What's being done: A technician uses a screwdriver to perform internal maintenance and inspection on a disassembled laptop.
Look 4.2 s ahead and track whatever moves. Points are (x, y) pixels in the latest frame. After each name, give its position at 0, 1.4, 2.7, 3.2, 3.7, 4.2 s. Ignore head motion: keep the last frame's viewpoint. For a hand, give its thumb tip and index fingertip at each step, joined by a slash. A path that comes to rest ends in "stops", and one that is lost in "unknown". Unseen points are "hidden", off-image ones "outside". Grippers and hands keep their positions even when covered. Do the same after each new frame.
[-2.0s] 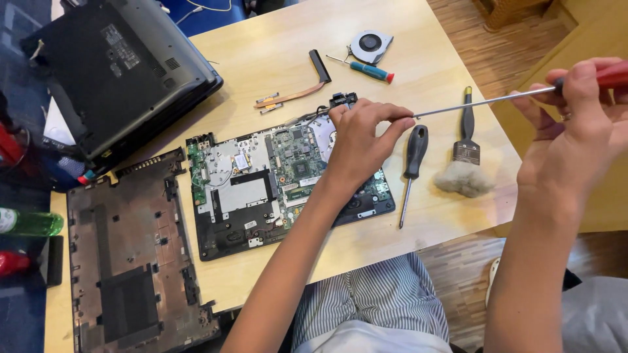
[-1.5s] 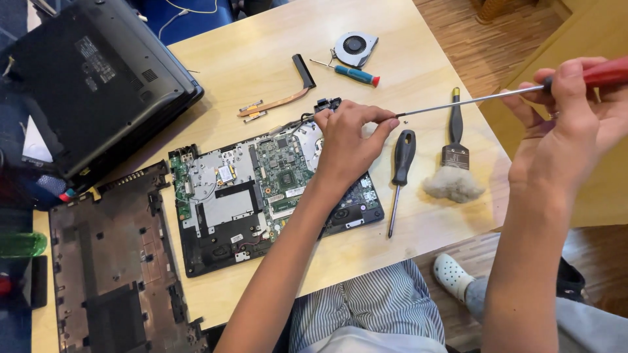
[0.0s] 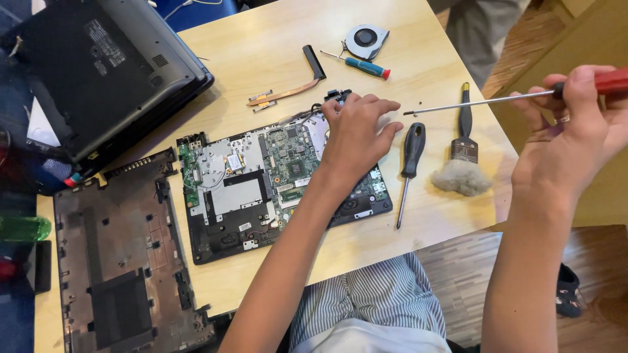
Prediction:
long red-handled screwdriver: (553, 92) (470, 144) (345, 184) (339, 187) (291, 180) (207, 190)
tiny black screw: (405, 114) (312, 169) (265, 230) (263, 231) (244, 237) hidden
left hand: (400, 125)/(400, 111) (301, 169)/(311, 181) (265, 219)/(267, 206) (261, 220)/(268, 210) (259, 220)/(265, 218) (259, 218)/(252, 220)
right hand: (581, 70)/(591, 71) (486, 129)/(506, 118) (336, 161)/(363, 152) (334, 163)/(359, 153) (266, 171)/(291, 161) (201, 204)/(197, 189)

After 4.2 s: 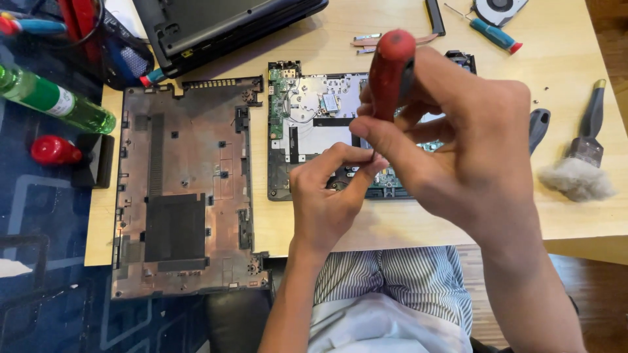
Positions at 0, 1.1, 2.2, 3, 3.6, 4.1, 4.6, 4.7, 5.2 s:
long red-handled screwdriver: (384, 108) (467, 69) (485, 132) (473, 140) (470, 150) (461, 161) (463, 152) (463, 150) (467, 155)
left hand: (383, 162)/(372, 163) (366, 177)/(375, 172) (365, 178)/(370, 172) stops
right hand: (363, 125)/(376, 103) (432, 62)/(456, 57) (456, 120)/(489, 103) (442, 138)/(474, 113) (442, 141)/(475, 124) (432, 156)/(462, 142) (435, 148)/(465, 133) (434, 146)/(466, 129) (443, 149)/(468, 135)

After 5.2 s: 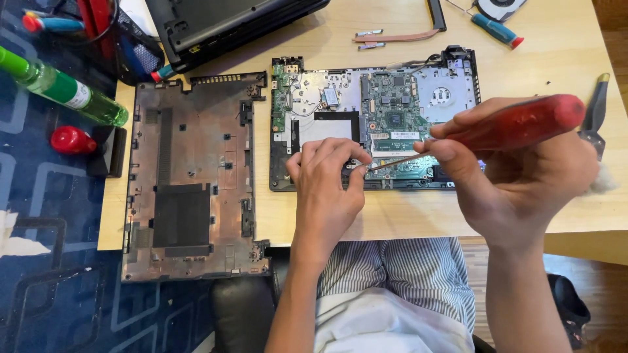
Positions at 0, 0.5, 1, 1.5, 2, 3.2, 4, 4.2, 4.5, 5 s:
long red-handled screwdriver: (454, 141) (453, 143) (449, 140) (370, 131) (414, 98) (463, 142) (451, 184) (453, 198) (456, 179) (454, 183)
left hand: (360, 170)/(368, 167) (359, 171)/(367, 167) (356, 172)/(370, 169) (363, 173)/(368, 163) (357, 163)/(369, 143) (362, 166)/(375, 155) (359, 167)/(372, 164) (359, 167)/(371, 166) stops
right hand: (430, 136)/(455, 123) (428, 138)/(454, 125) (420, 135)/(453, 119) (374, 151)/(346, 114) (382, 116)/(392, 90) (430, 144)/(457, 125) (420, 182)/(442, 176) (416, 194)/(440, 193) (435, 179)/(461, 168) (436, 181)/(458, 170)

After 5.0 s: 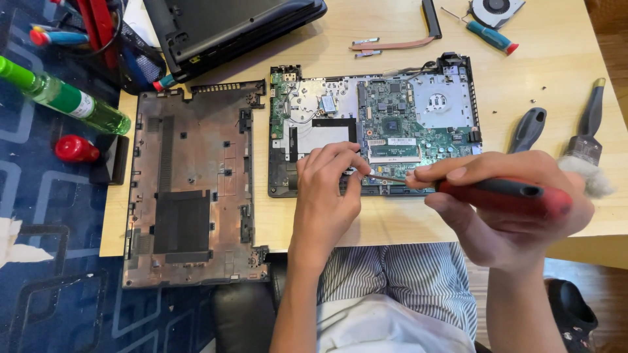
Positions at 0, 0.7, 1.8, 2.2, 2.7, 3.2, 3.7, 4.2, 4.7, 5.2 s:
long red-handled screwdriver: (446, 188) (451, 188) (408, 121) (449, 115) (460, 106) (449, 110) (449, 105) (435, 118) (398, 127) (406, 125)
left hand: (356, 174)/(366, 175) (353, 179)/(369, 173) (356, 180)/(369, 172) (358, 178)/(370, 172) (359, 179)/(369, 171) (359, 178)/(366, 173) (359, 179)/(366, 174) (360, 179)/(366, 174) (375, 170)/(383, 161) (387, 177)/(368, 137)
right hand: (429, 187)/(450, 176) (439, 189)/(456, 176) (374, 129)/(393, 116) (404, 120)/(434, 102) (419, 104)/(447, 95) (407, 109)/(434, 97) (409, 105)/(434, 95) (394, 126)/(425, 106) (350, 143)/(395, 105) (373, 143)/(406, 129)

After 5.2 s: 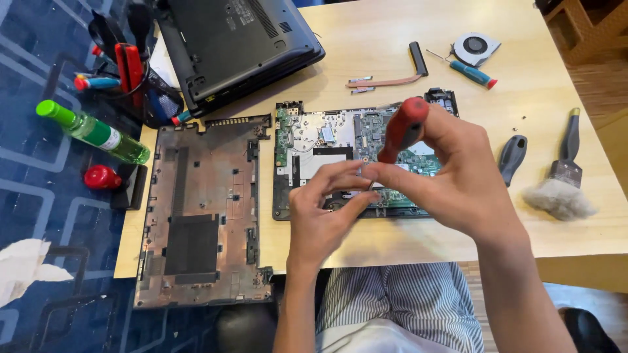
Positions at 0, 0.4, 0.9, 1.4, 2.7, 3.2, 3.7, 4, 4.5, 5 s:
long red-handled screwdriver: (391, 152) (393, 154) (377, 155) (380, 149) hidden outside outside outside outside outside
left hand: (379, 198)/(361, 163) (382, 197)/(370, 177) (380, 194)/(369, 185) (373, 190)/(376, 179) (429, 143)/(436, 133) (457, 129)/(471, 135) (454, 133)/(470, 130) (453, 131)/(467, 126) (468, 128)/(472, 129) (458, 72)/(438, 102)
right hand: (363, 168)/(391, 155) (377, 175)/(393, 160) (371, 171)/(364, 146) (364, 168)/(371, 159) unknown

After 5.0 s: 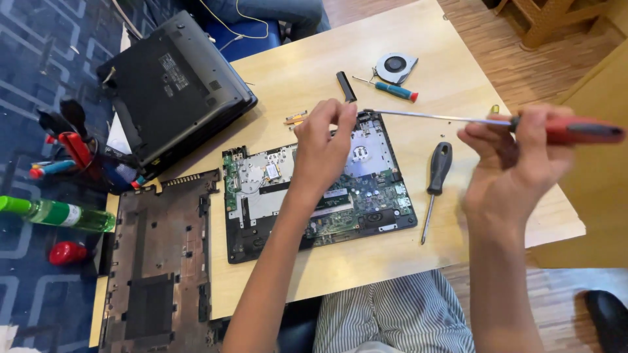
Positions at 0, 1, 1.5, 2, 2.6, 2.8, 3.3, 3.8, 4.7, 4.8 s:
long red-handled screwdriver: (512, 124) (439, 94) (441, 94) (434, 100) (442, 95) (455, 94) (479, 104) (432, 111) (401, 118) (402, 117)
tiny black screw: hidden (315, 125) (316, 126) (316, 127) (317, 127) (329, 140) (400, 178) (365, 173) (344, 178) (345, 178)
left hand: (352, 109)/(346, 136) (306, 119)/(322, 135) (307, 120)/(322, 136) (306, 121)/(316, 141) (301, 121)/(320, 127) (306, 124)/(321, 127) (370, 173)/(366, 160) (313, 154)/(318, 141) (346, 175)/(339, 160) (346, 175)/(339, 161)
right hand: (532, 111)/(533, 121) (452, 73)/(461, 76) (450, 75)/(461, 80) (443, 80)/(457, 83) (451, 72)/(462, 78) (469, 67)/(478, 71) (494, 46)/(502, 59) (432, 62)/(451, 73) (394, 71)/(417, 78) (395, 72)/(416, 79)

